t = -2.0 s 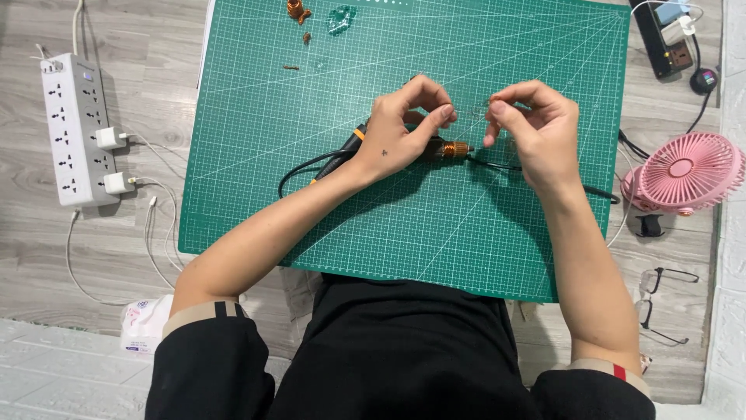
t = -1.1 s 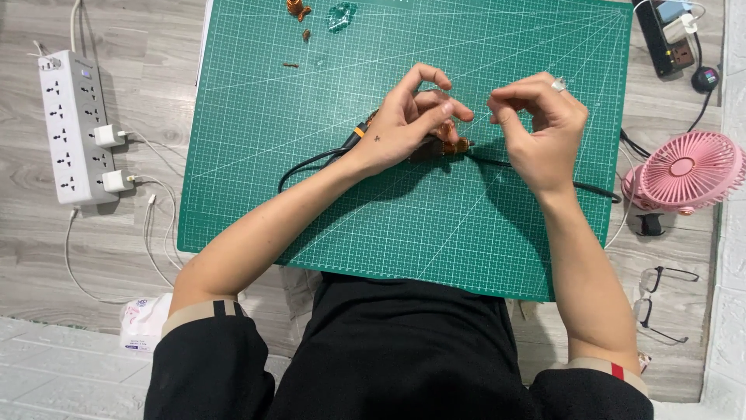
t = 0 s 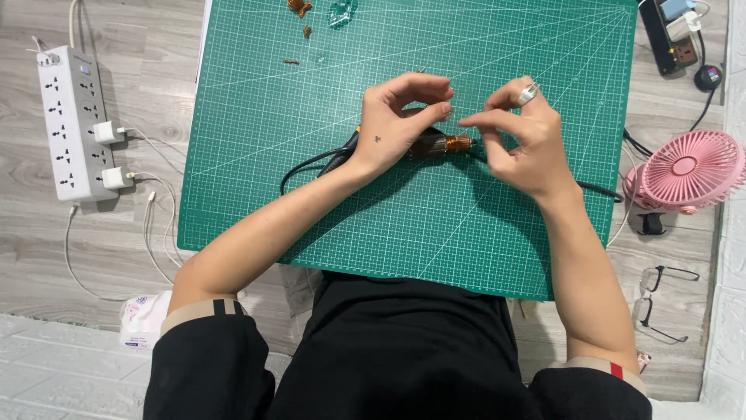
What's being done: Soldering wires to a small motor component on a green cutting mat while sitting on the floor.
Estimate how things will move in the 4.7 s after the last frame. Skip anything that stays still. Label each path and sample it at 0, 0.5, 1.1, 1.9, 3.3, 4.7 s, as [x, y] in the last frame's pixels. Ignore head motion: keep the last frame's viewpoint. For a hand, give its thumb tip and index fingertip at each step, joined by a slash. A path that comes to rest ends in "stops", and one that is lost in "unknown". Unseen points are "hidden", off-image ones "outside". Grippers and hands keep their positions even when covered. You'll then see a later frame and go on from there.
left hand: [449, 111]/[449, 85] [446, 108]/[441, 89] [443, 105]/[441, 83] [442, 108]/[449, 101] [448, 113]/[455, 96] [451, 130]/[463, 101]
right hand: [487, 129]/[463, 125] [464, 135]/[462, 127] [468, 131]/[464, 121] [478, 120]/[466, 110] [468, 131]/[468, 124] [474, 121]/[476, 116]

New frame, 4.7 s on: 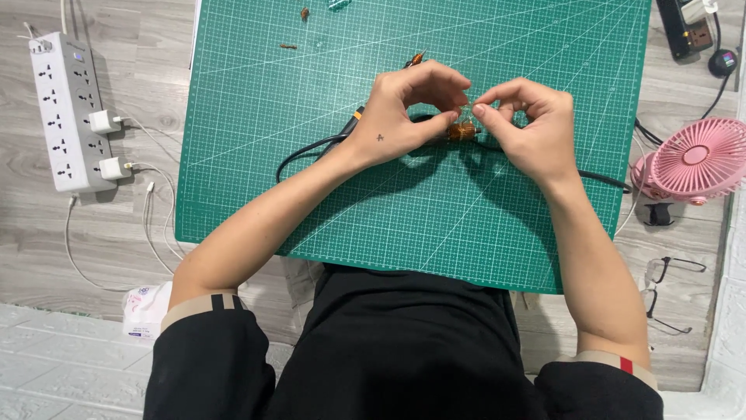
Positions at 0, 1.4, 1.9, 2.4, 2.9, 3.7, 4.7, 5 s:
thin tangled copper wire: [467, 114] [475, 115] [479, 100] [473, 95] [470, 102] [464, 106] [473, 110] [470, 114]
small copper motor coil: [453, 117] hidden hidden hidden [455, 90] hidden [459, 110] [459, 107]
left hand: [454, 119]/[467, 88] [457, 117]/[462, 117] [448, 140]/[439, 137] [434, 79]/[427, 80] [449, 92]/[447, 54] [452, 110]/[462, 98] stops
right hand: [478, 110]/[481, 104] [481, 106]/[484, 100] [490, 95]/[493, 91] [485, 101]/[488, 95] [480, 109]/[481, 100] [473, 110]/[473, 103] [484, 109]/[490, 89] [477, 118]/[479, 109]

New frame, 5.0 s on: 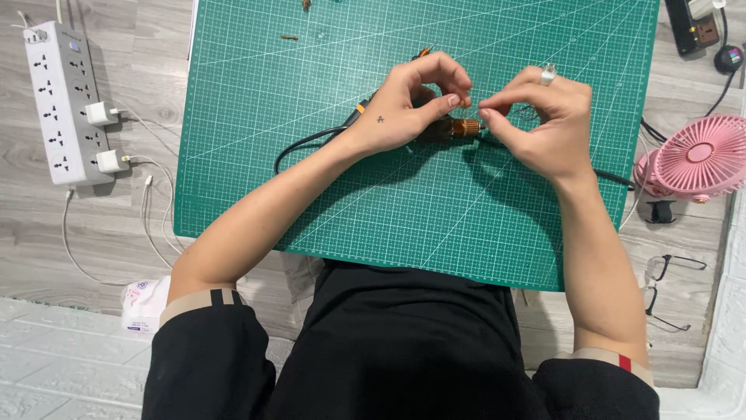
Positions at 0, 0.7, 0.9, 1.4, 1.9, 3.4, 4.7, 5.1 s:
thin tangled copper wire: [477, 108] [476, 108] [476, 104] [472, 110] [473, 107] [520, 109] [530, 98] [526, 108]
left hand: [460, 102]/[467, 89] [461, 105]/[465, 90] [459, 107]/[467, 91] [461, 120]/[468, 88] [464, 117]/[468, 92] [468, 102]/[478, 73] [433, 75]/[463, 64] [465, 103]/[471, 100]
right hand: [483, 113]/[485, 104] [482, 111]/[485, 105] [482, 108]/[487, 102] [475, 113]/[484, 110] [480, 106]/[488, 106] [562, 64]/[562, 67] [618, 34]/[611, 16] [573, 52]/[565, 41]

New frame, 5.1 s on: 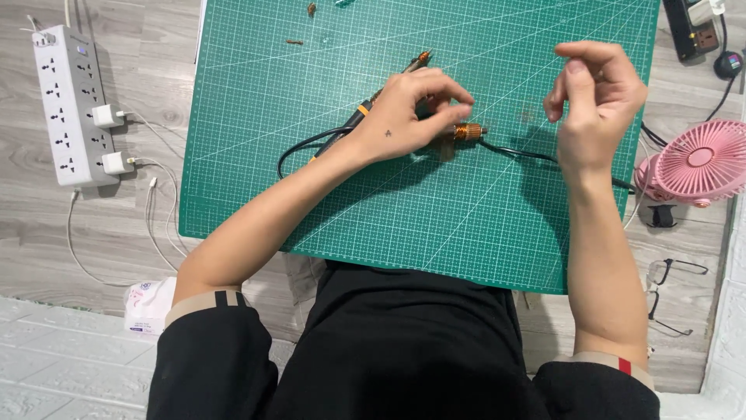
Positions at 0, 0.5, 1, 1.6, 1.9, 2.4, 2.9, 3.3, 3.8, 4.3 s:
thin tangled copper wire: [526, 115] [511, 97] [494, 94] [487, 100] [486, 103] [485, 97] [488, 96] [477, 86] [468, 80] [464, 83]
left hand: [465, 111]/[471, 108] [477, 158]/[498, 97] [476, 134]/[477, 122] [478, 129]/[479, 114] [476, 125]/[476, 110] [467, 115]/[486, 75] [469, 111]/[458, 110] [470, 119]/[471, 65] [465, 104]/[482, 86] [462, 102]/[458, 82]
right hand: [571, 62]/[563, 51] [554, 63]/[540, 56] [531, 81]/[514, 56] [489, 129]/[486, 113] [489, 117]/[491, 106] [487, 118]/[490, 109] [494, 119]/[484, 112] [500, 117]/[483, 101] [495, 118]/[495, 89] [489, 112]/[494, 95]

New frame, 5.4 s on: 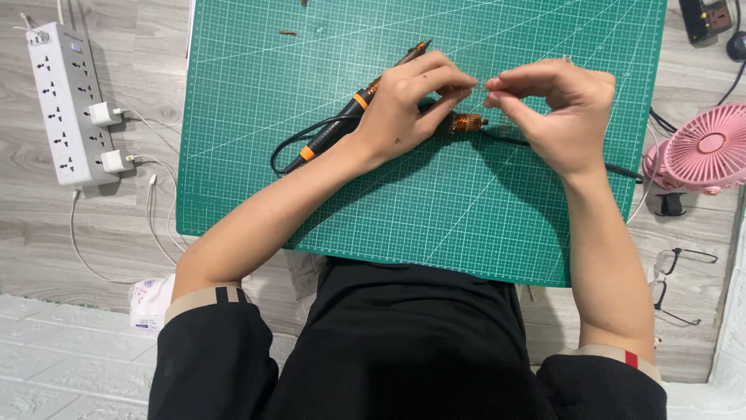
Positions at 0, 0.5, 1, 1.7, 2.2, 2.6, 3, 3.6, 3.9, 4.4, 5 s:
thin tangled copper wire: [481, 89] [482, 93] [476, 100] [472, 97] [478, 91] [479, 93] [476, 100] [462, 94] [459, 93] [468, 90] [479, 64]
left hand: [463, 95]/[473, 85] [476, 118]/[486, 82] [465, 101]/[484, 82] [461, 98]/[472, 74] [464, 94]/[472, 69] [466, 89]/[472, 79] [456, 65]/[467, 80] [463, 75]/[469, 64] [450, 81]/[475, 70] [467, 100]/[473, 85] [463, 82]/[467, 72]
right hand: [490, 97]/[502, 80] [489, 96]/[503, 78] [492, 86]/[499, 84] [485, 103]/[486, 102] [503, 109]/[496, 111] [497, 118]/[490, 116] [500, 118]/[495, 119] [505, 126]/[499, 125] [500, 114]/[493, 111] [497, 110]/[486, 103] [485, 110]/[476, 99]

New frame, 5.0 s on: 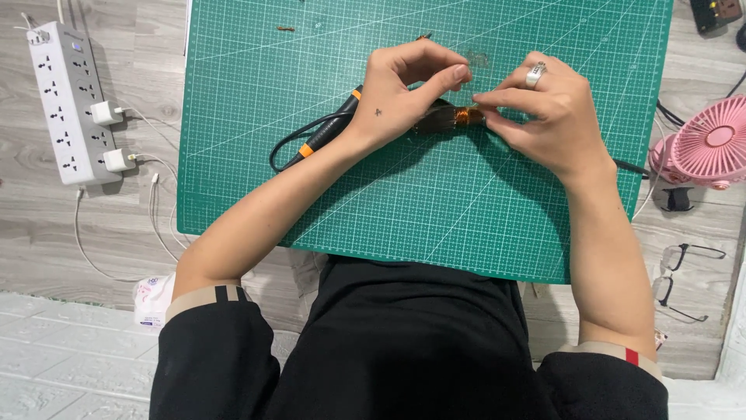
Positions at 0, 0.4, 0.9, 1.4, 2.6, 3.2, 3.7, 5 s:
thin tangled copper wire: [479, 62] [509, 47] [504, 47] [504, 39] [506, 49] [504, 37] [505, 48] [494, 43]
small copper motor coil: hidden [472, 67] [472, 59] [476, 52] [482, 53] [484, 51] [484, 60] [482, 67]
left hand: [463, 79]/[467, 70] [459, 72]/[469, 66] [456, 70]/[468, 56] [457, 72]/[470, 50] [469, 100]/[482, 54] [466, 94]/[481, 47] [471, 101]/[484, 60] [469, 91]/[480, 64]
right hand: [486, 108]/[477, 97] [490, 91]/[487, 84] [504, 88]/[492, 72] [499, 87]/[489, 74] [470, 100]/[476, 89] [468, 93]/[484, 95] [477, 92]/[479, 79] [482, 92]/[488, 59]

